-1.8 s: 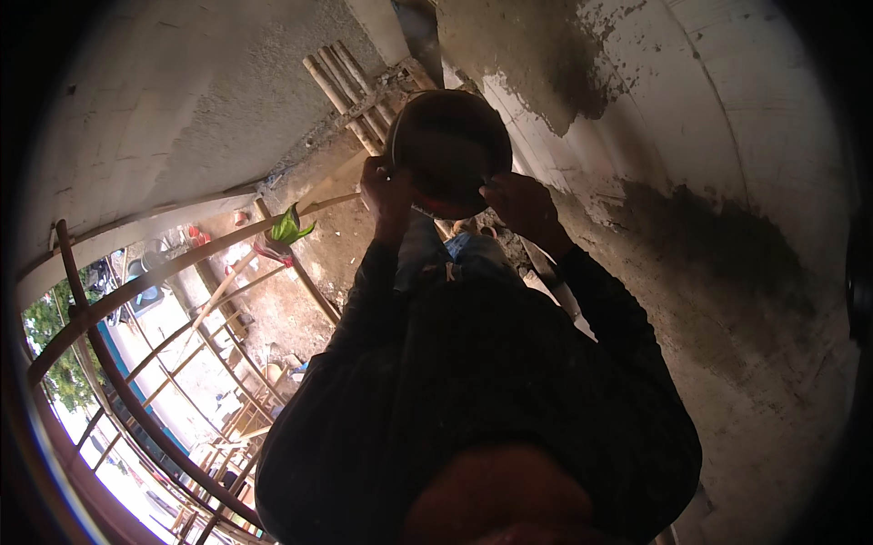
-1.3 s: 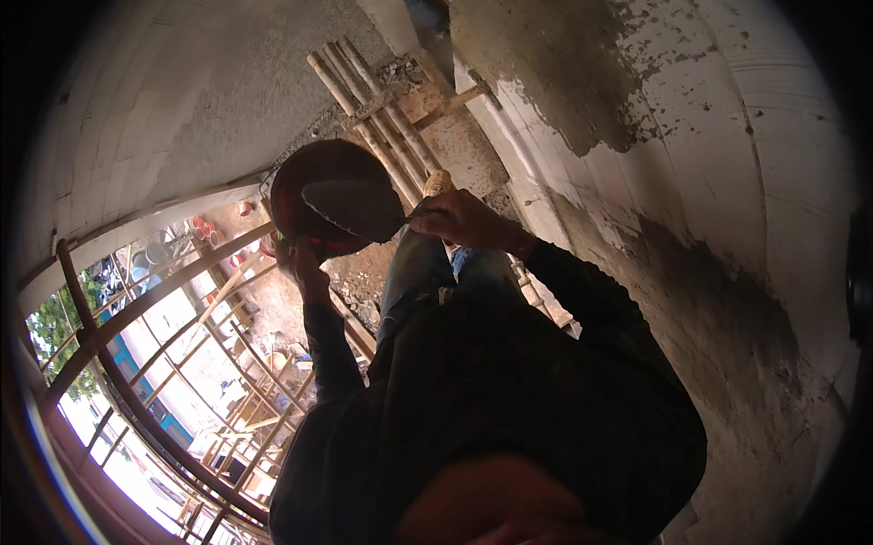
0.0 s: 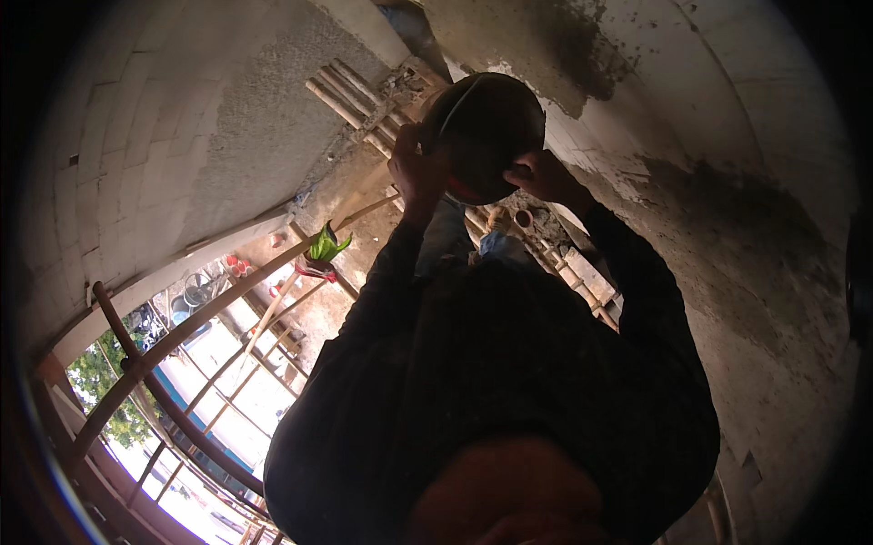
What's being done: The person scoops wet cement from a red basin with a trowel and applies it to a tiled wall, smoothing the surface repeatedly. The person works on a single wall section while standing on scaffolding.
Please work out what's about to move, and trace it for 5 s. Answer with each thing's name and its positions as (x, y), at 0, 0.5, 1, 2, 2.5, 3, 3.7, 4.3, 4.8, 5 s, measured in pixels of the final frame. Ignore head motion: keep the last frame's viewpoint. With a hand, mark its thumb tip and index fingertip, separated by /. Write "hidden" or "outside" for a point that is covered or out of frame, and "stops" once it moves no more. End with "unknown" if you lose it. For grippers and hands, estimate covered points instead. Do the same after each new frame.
red cement bucket: (480, 136) (428, 141) (350, 213) (497, 156) (395, 173) (367, 185) (501, 159) (483, 175) (370, 281) (372, 277)
metal trowel: (484, 157) (440, 155) (515, 96) (501, 185) (404, 212) hidden (519, 159) (500, 198) (452, 259) (790, 150)
left hand: (439, 143)/(428, 135) (388, 171)/(380, 169) (327, 244)/(317, 244) (460, 166)/(445, 152) (361, 205)/(353, 206) (337, 212)/(328, 210) (465, 165)/(458, 150) (435, 202)/(427, 198) (357, 308)/(349, 311) (352, 306)/(345, 308)
right hand: (509, 179)/(516, 169) (487, 185)/(493, 181) (543, 126)/(538, 136) (521, 192)/(527, 184) (479, 236)/(486, 225) (770, 156)/(742, 146) (541, 171)/(551, 164) (543, 228)/(546, 217) (533, 253)/(526, 261) (756, 230)/(731, 216)

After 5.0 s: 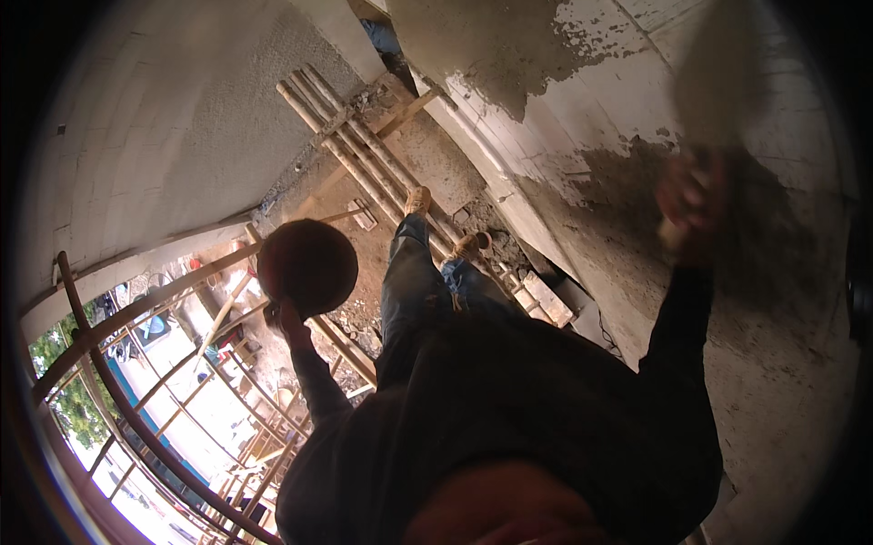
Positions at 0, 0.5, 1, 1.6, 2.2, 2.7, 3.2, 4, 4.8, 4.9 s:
red cement bucket: (307, 267) (413, 160) (473, 182) (388, 200) (312, 261) (395, 186) (418, 183) (451, 202) (372, 221) (348, 231)
metal trowel: (718, 82) (463, 145) (472, 204) (395, 226) (674, 116) (499, 175) (483, 176) (467, 219) (389, 241) (383, 255)
left hand: (285, 295)/(279, 297) (368, 170)/(358, 164) (437, 177)/(430, 156) (347, 229)/(340, 225) (283, 288)/(276, 290) (345, 184)/(333, 177) (366, 182)/(354, 180) (427, 213)/(427, 174) (330, 243)/(321, 236) (314, 258)/(305, 254)
right hand: (694, 178)/(661, 165) (508, 180)/(519, 175) (488, 221)/(496, 211) (454, 257)/(461, 242) (673, 205)/(651, 193) (558, 232)/(557, 237) (516, 223)/(525, 208) (482, 233)/(488, 237) (452, 274)/(460, 270) (445, 285)/(450, 283)

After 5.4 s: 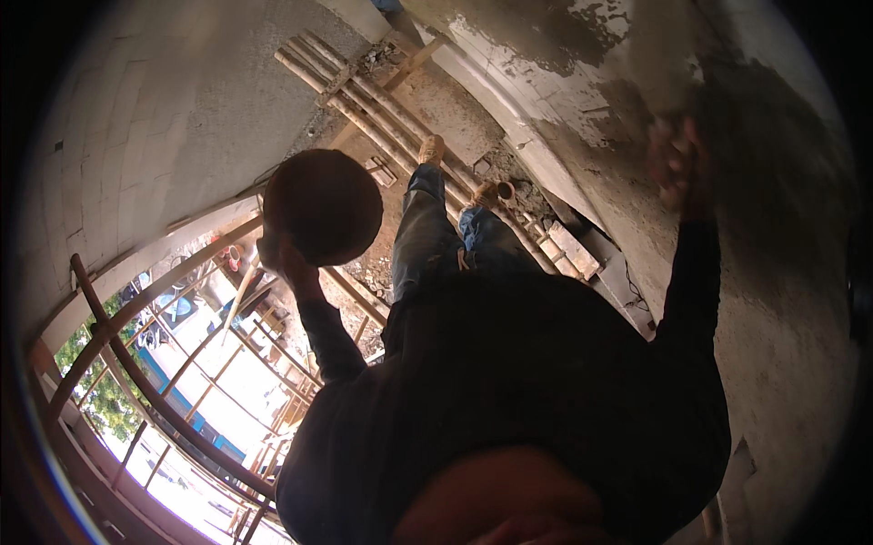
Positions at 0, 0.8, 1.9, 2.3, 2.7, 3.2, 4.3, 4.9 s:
red cement bucket: (322, 207) (429, 109) (399, 139) (347, 181) (301, 237) (330, 186) (368, 111) (371, 122)
metal trowel: (664, 54) (462, 122) (451, 144) (357, 191) (339, 242) outside (399, 108) (412, 133)
left hand: (287, 233)/(282, 233) (384, 121)/(369, 120) (371, 155)/(343, 133) (312, 214)/(295, 204) (279, 268)/(278, 278) (295, 210)/(291, 207) (315, 140)/(298, 133) (338, 142)/(321, 112)
right hand: (663, 120)/(636, 127) (488, 144)/(502, 137) (466, 170)/(481, 179) (419, 224)/(432, 203) (417, 257)/(410, 242) (675, 92)/(644, 91) (449, 152)/(441, 127) (438, 162)/(436, 147)

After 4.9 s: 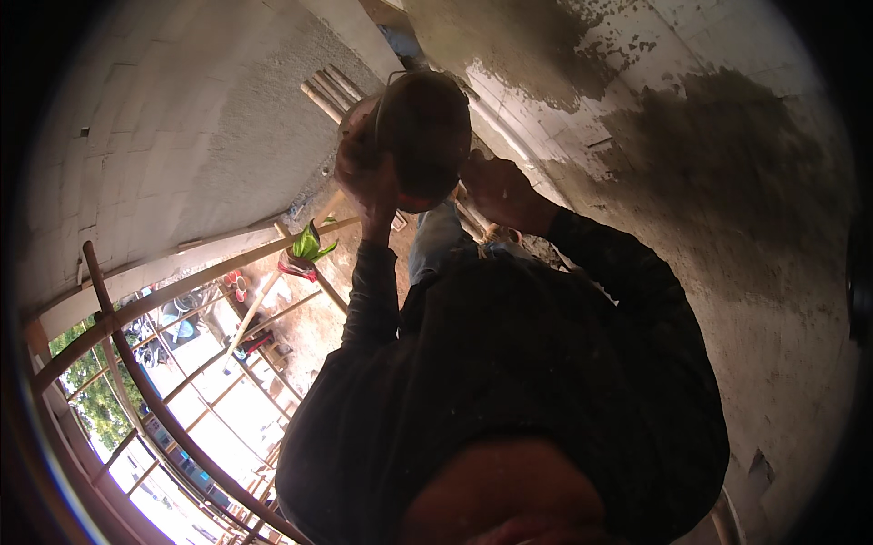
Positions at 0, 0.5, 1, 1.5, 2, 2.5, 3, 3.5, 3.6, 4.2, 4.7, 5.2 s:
red cement bucket: (413, 140) (430, 140) (448, 138) (471, 130) (411, 160) (349, 216) (453, 132) (481, 135) (490, 133) (483, 104) (362, 178) (374, 293)
metal trowel: (443, 157) (463, 138) (475, 167) (473, 154) (443, 170) (625, 77) (522, 138) (513, 125) (526, 131) (465, 148) (448, 206) (735, 102)
left hand: (383, 155)/(371, 127) (395, 158)/(384, 128) (435, 156)/(415, 123) (417, 147)/(403, 117) (366, 185)/(356, 178) (320, 231)/(312, 229) (404, 141)/(395, 131) (445, 139)/(431, 108) (460, 142)/(442, 111) (398, 128)/(386, 131) (326, 204)/(317, 203) (368, 316)/(367, 321)
right hand: (466, 184)/(463, 170) (490, 165)/(490, 154) (489, 169)/(505, 196) (521, 185)/(527, 197) (501, 199)/(516, 212) (653, 174)/(630, 152) (572, 197)/(579, 188) (538, 167)/(546, 157) (543, 161)/(549, 153) (492, 193)/(490, 209) (516, 250)/(510, 243) (731, 193)/(716, 208)

